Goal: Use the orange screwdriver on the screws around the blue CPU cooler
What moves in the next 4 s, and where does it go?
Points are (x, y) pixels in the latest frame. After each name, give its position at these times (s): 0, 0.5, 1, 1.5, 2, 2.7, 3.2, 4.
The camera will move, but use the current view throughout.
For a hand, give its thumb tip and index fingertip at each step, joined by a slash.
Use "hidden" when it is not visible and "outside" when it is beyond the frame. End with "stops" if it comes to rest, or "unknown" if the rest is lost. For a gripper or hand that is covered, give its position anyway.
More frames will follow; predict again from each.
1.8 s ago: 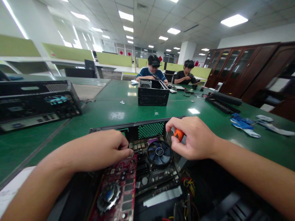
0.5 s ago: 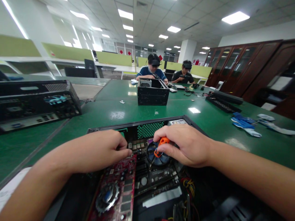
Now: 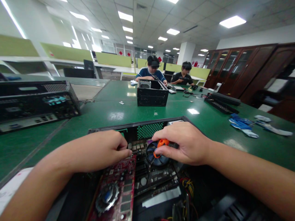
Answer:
orange and black screwdriver: (159, 149) (170, 140) (173, 135) (174, 135) (173, 135) (165, 141) (158, 144) (157, 145)
right hand: (153, 151)/(150, 143) (169, 139)/(160, 139) (171, 136)/(168, 137) (173, 137)/(169, 138) (173, 136)/(169, 138) (166, 142)/(163, 135) (159, 146)/(160, 135) (158, 149)/(159, 137)

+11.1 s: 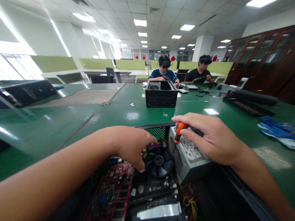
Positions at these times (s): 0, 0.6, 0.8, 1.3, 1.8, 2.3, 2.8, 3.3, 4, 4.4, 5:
orange and black screwdriver: (179, 132) (174, 134) (174, 134) (172, 134) (172, 150) (171, 152) (171, 152) (172, 154) (173, 135) stops
left hand: (139, 171)/(154, 152) (125, 157)/(129, 153) (126, 161)/(128, 155) stops
right hand: (181, 129)/(168, 124) (175, 131)/(163, 126) (176, 131)/(162, 128) (175, 131)/(162, 127) (175, 146)/(161, 144) (174, 147)/(158, 145) (175, 146)/(160, 144) (168, 155)/(165, 150) (176, 132)/(164, 130) stops

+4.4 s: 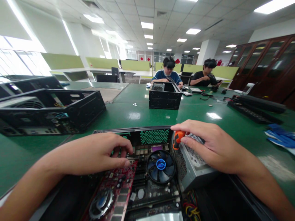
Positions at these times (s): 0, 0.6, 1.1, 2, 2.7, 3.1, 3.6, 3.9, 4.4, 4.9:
orange and black screwdriver: (177, 139) (178, 139) (179, 139) (180, 139) (181, 138) (177, 152) (172, 157) (171, 157) (172, 159) (145, 146)
right hand: (182, 137)/(168, 132) (181, 137)/(169, 132) (181, 136)/(169, 132) (179, 136)/(176, 137) (184, 135)/(174, 131) (180, 145)/(165, 143) (174, 152)/(162, 147) (174, 152)/(162, 147) (172, 154)/(163, 150) (148, 143)/(137, 137)

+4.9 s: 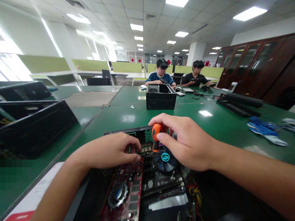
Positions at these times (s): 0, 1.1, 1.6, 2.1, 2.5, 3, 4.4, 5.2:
orange and black screwdriver: (156, 139) (156, 144) (156, 144) (156, 146) (168, 146) (169, 145) (160, 130) (156, 136)
right hand: (158, 136)/(149, 133) (157, 142)/(149, 139) (157, 145)/(151, 141) (155, 143)/(144, 137) (169, 148)/(160, 151) (170, 149)/(164, 151) (161, 129)/(154, 123) (156, 133)/(148, 130)

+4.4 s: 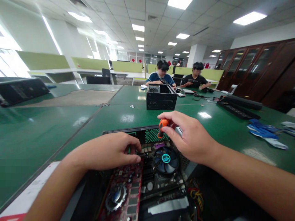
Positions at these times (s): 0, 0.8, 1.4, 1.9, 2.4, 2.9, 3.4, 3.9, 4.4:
orange and black screwdriver: (162, 130) (157, 136) (160, 127) (156, 127) (161, 121) (162, 128) (162, 134) (163, 140) (157, 131)
left hand: (140, 159)/(138, 157) (139, 160)/(138, 157) (139, 159)/(138, 157) (136, 162)/(125, 170) (135, 161)/(134, 164) stops
right hand: (163, 128)/(155, 122) (157, 132)/(148, 129) (159, 122)/(151, 117) (156, 123)/(147, 120) (163, 116)/(154, 114) (158, 175)/(159, 155) (171, 179)/(157, 157) (159, 142)/(153, 137) (150, 128)/(150, 129)

